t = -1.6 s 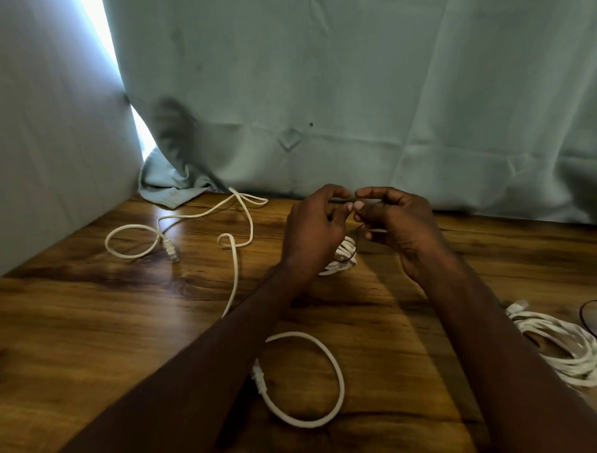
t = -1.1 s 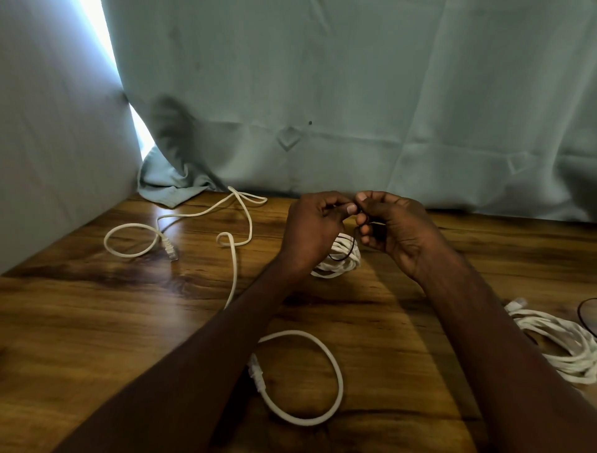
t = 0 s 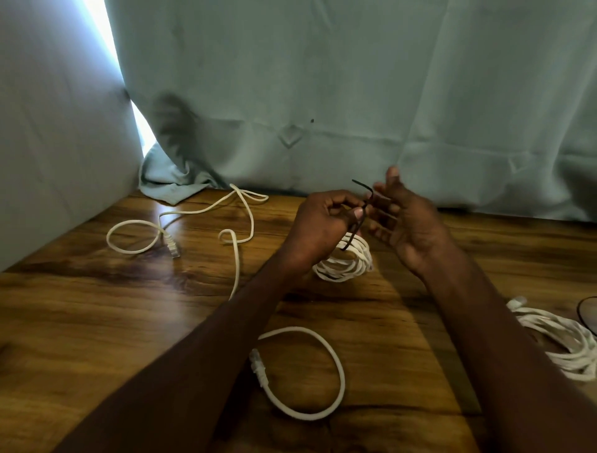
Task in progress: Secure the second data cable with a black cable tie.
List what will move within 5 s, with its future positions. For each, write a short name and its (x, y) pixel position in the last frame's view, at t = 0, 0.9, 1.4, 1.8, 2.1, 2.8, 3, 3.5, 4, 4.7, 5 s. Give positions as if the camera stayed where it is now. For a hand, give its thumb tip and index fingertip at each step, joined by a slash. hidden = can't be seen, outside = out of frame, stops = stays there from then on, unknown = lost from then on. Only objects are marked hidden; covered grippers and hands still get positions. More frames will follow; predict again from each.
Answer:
small coiled white data cable: (343, 259) (355, 252) (330, 236) (336, 228) (342, 223) (329, 223) (329, 223) (327, 226) (328, 235) (328, 216) (323, 209)
black cable tie: (365, 207) (395, 190) (329, 209) (340, 204) (342, 202) (314, 188) (314, 189) (313, 191) (328, 188) (350, 191) (330, 194)
left hand: (356, 211)/(363, 210) (359, 214)/(359, 222) (320, 174)/(326, 200) (325, 187)/(345, 193) (331, 199)/(344, 193) (321, 202)/(332, 200) (323, 203)/(333, 201) (324, 201)/(332, 204) (326, 206)/(321, 197) (311, 193)/(315, 191) (306, 192)/(313, 194)
right hand: (384, 174)/(370, 188) (427, 157)/(421, 162) (338, 199)/(338, 204) (348, 202)/(342, 194) (359, 197)/(349, 194) (312, 246)/(325, 194) (315, 246)/(324, 193) (314, 248)/(323, 200) (311, 238)/(318, 199) (345, 203)/(343, 196) (328, 211)/(325, 205)

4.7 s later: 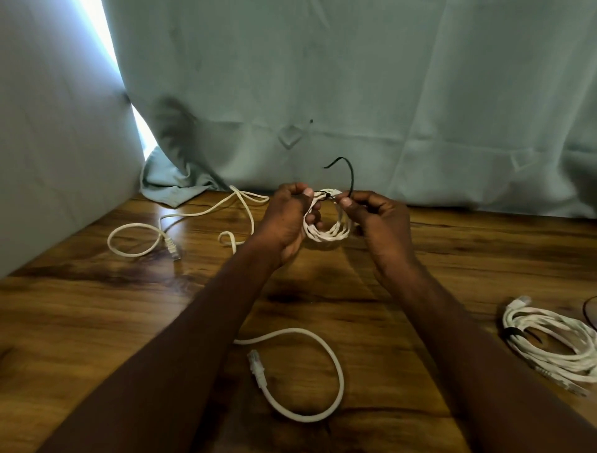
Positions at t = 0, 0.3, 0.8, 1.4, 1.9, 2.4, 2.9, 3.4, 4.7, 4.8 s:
small coiled white data cable: (327, 217) (323, 210) (326, 230) (348, 237) (333, 223) (337, 227) (332, 219) (343, 222) (366, 247) (365, 244)
black cable tie: (350, 191) (329, 194) (335, 194) (362, 180) (345, 196) (349, 191) (338, 190) (351, 185) (365, 217) (366, 215)
left hand: (310, 193)/(315, 192) (306, 193)/(313, 195) (321, 197)/(317, 199) (336, 205)/(341, 211) (328, 195)/(332, 196) (332, 209)/(334, 198) (329, 199)/(329, 191) (336, 202)/(335, 195) (365, 229)/(363, 210) (366, 226)/(365, 209)
right hand: (345, 203)/(342, 196) (327, 212)/(324, 205) (330, 203)/(329, 198) (359, 188)/(353, 186) (345, 209)/(341, 215) (346, 203)/(343, 207) (342, 210)/(344, 211) (353, 195)/(346, 199) (366, 218)/(358, 215) (367, 217)/(358, 212)

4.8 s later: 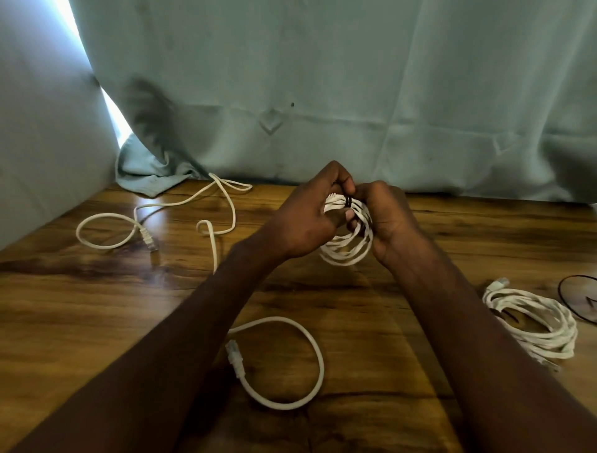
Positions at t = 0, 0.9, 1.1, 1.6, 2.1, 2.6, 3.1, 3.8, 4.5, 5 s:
small coiled white data cable: (347, 230) (322, 204) (330, 211) (348, 219) (334, 218) (316, 211) (328, 232) (352, 238) (308, 209) (319, 217)
black cable tie: (348, 201) (309, 183) (322, 187) (342, 198) (337, 206) (302, 192) (327, 180) (349, 213) (300, 185) (319, 195)
left hand: (348, 212)/(347, 195) (308, 179)/(306, 185) (325, 188)/(322, 190) (345, 202)/(340, 203) (328, 206)/(328, 203) (294, 206)/(302, 187) (323, 211)/(317, 199) (346, 223)/(354, 200) (300, 194)/(299, 186) (316, 209)/(316, 195)
right hand: (349, 203)/(341, 198) (332, 187)/(320, 188) (348, 175)/(332, 189) (359, 186)/(360, 200) (355, 175)/(350, 182) (317, 204)/(304, 191) (327, 187)/(323, 181) (346, 214)/(341, 206) (321, 208)/(311, 188) (331, 185)/(334, 179)

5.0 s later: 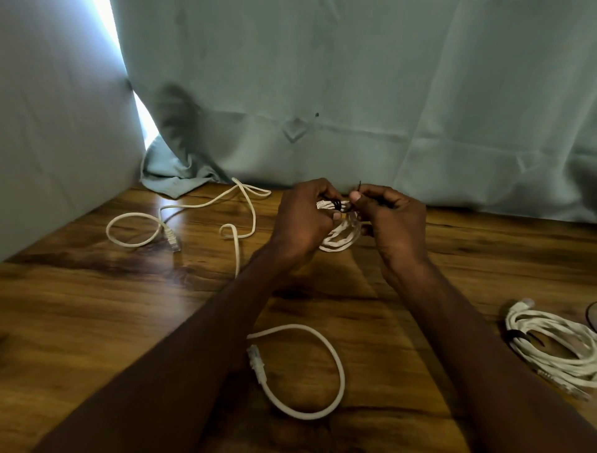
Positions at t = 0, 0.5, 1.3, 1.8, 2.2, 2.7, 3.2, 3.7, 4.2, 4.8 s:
small coiled white data cable: (340, 227) (339, 228) (340, 230) (340, 237) stops
right hand: (354, 195)/(357, 190) (354, 203)/(352, 202) (356, 200)/(355, 195) (352, 208)/(348, 201) (356, 208)/(353, 202) (356, 211)/(354, 207) (352, 220)/(350, 207) (357, 210)/(352, 202) (352, 219)/(347, 211) (354, 209)/(349, 202)

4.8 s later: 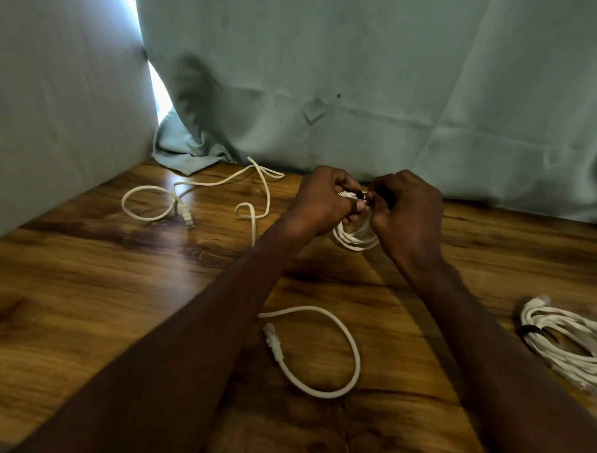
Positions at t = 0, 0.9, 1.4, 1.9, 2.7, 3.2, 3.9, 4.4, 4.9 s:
small coiled white data cable: (355, 223) (360, 221) (360, 218) (357, 221) (359, 220) (361, 218) (360, 225) (368, 230) (366, 228)

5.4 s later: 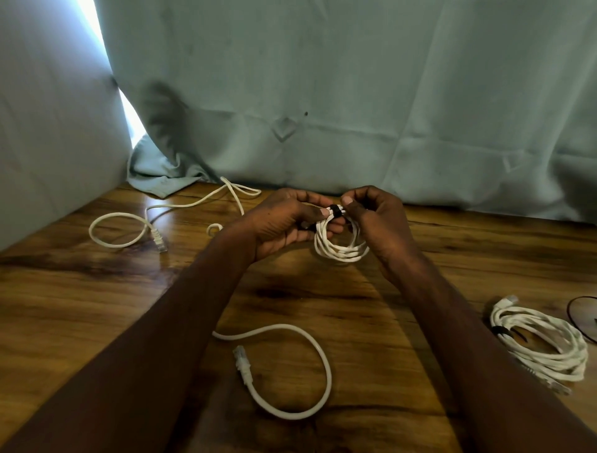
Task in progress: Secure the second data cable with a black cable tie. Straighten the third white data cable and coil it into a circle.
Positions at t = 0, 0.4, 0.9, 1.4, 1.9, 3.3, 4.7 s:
small coiled white data cable: (341, 235) (338, 231) (335, 227) (334, 220) (350, 207) outside hidden
black cable tie: (336, 211) (332, 207) (335, 202) (327, 197) (347, 186) hidden hidden
long white data cable: (219, 226) (219, 226) (219, 226) (219, 226) (219, 226) (219, 226) (246, 158)
left hand: (325, 218)/(333, 209) (324, 217)/(328, 204) (325, 209)/(327, 201) (320, 213)/(317, 199) (328, 193)/(317, 198) (480, 318)/(441, 327) (285, 175)/(288, 198)
right hand: (347, 199)/(343, 200) (350, 196)/(340, 200) (351, 202)/(335, 204) (355, 196)/(343, 196) (360, 207)/(365, 190) outside (342, 200)/(322, 196)

